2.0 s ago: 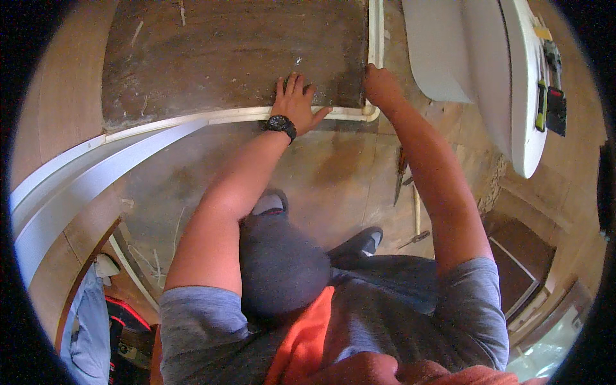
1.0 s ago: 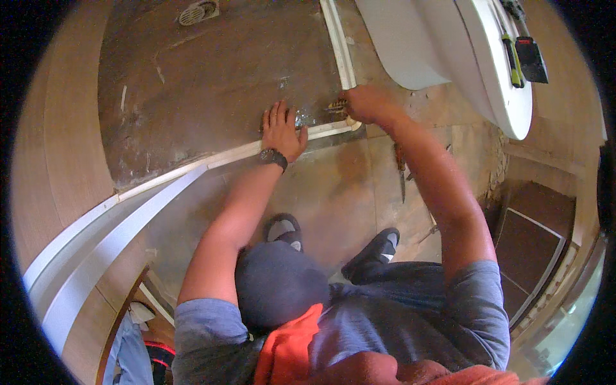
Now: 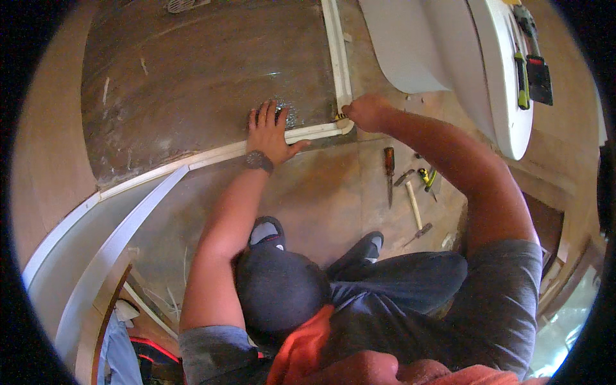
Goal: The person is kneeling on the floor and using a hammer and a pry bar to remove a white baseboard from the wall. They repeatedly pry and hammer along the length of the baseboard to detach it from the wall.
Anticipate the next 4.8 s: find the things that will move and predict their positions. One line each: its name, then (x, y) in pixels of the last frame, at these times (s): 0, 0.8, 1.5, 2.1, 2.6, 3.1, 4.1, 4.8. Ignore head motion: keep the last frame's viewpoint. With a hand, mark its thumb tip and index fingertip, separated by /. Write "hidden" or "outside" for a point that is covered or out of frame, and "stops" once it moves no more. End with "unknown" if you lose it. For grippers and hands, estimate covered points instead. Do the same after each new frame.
yellow and black utility knife: (341, 116) (321, 87) (364, 180) stops
chisel-like pry tool with brown handle: (390, 173) (390, 173) (387, 156) (426, 153) (360, 173) (343, 174) (340, 170) (363, 170)
left hand: (307, 141)/(283, 107) (305, 143)/(282, 108) (285, 137)/(278, 109) (300, 137)/(297, 118) (308, 133)/(304, 116) (312, 131)/(300, 115) (305, 137)/(293, 120) (310, 138)/(302, 123)
right hand: (358, 118)/(353, 113) (334, 94)/(333, 89) (370, 168)/(372, 166) (425, 148)/(427, 146) (364, 178)/(362, 178) (338, 181)/(333, 183) (337, 180)/(333, 182) (365, 190)/(375, 189)

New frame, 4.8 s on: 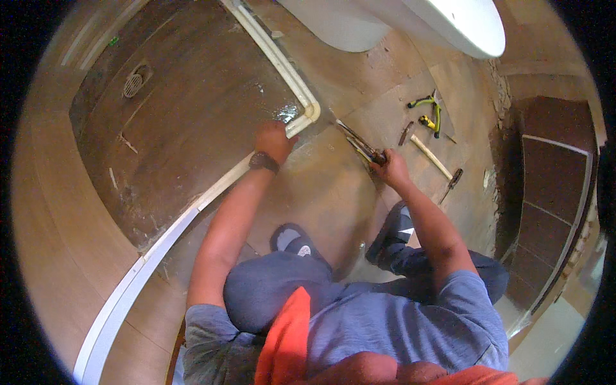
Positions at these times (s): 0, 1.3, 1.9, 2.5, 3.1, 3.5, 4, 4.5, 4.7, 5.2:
chisel-like pry tool with brown handle: (364, 144) (231, 68) (236, 46) (253, 63) (261, 68) (263, 65) (268, 63) (291, 68) (294, 66) (292, 62)
left hand: (296, 138)/(283, 128) (315, 136)/(303, 126) (308, 137)/(300, 129) (314, 138)/(303, 127) (316, 136)/(305, 125) (317, 138)/(304, 126) (316, 138)/(302, 125) (317, 139)/(303, 126) (315, 142)/(300, 128) (311, 146)/(299, 130)
right hand: (375, 163)/(385, 158) (230, 57)/(236, 54) (232, 56)/(246, 55) (247, 61)/(260, 60) (254, 62)/(265, 64) (257, 55)/(267, 63) (256, 54)/(270, 62) (291, 43)/(301, 54) (295, 42)/(305, 55) (282, 47)/(293, 56)

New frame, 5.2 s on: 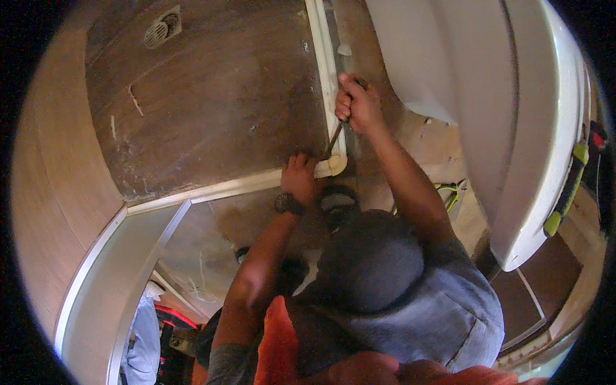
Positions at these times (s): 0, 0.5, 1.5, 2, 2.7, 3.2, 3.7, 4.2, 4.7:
chisel-like pry tool with brown handle: (341, 125) (344, 128) (345, 135) (341, 130) (343, 134) (341, 128) (343, 105) (341, 114) (341, 121)
left hand: (320, 181)/(317, 159) (321, 184)/(314, 161) (321, 178)/(316, 158) (319, 176)/(317, 156) (317, 175)/(317, 157) (319, 176)/(318, 158) (364, 94)/(353, 83) (359, 93)/(348, 83) (370, 97)/(357, 80)
right hand: (342, 77)/(348, 93) (347, 86)/(351, 95) (360, 81)/(361, 102) (356, 78)/(355, 98) (358, 78)/(358, 101) (350, 77)/(350, 94) (344, 90)/(338, 94) (433, 205)/(432, 206) (411, 232)/(420, 229)

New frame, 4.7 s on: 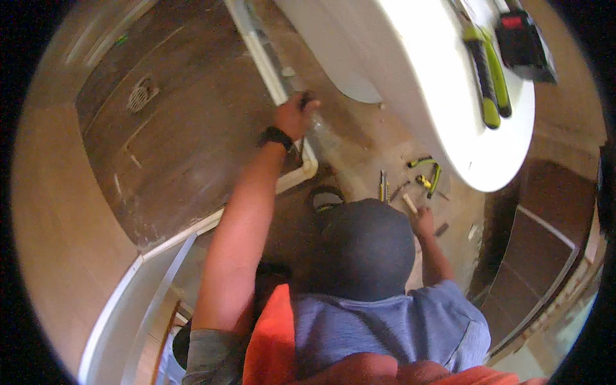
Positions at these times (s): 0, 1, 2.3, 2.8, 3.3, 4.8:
chisel-like pry tool with brown handle: (303, 130) (314, 108) (316, 111) (315, 112) (320, 110) (321, 111)
hammer with pale wooden handle: (410, 203) (345, 100) (367, 93) (350, 104) (350, 89) (353, 105)
left hand: (318, 102)/(306, 93) (324, 103)/(312, 95) (328, 108)/(317, 94) (328, 108)/(318, 96) (330, 110)/(321, 99) (331, 113)/(324, 102)
right hand: (412, 217)/(420, 211) (356, 112)/(366, 105) (373, 119)/(381, 110) (366, 123)/(373, 116) (366, 116)/(373, 109) (371, 127)/(375, 118)

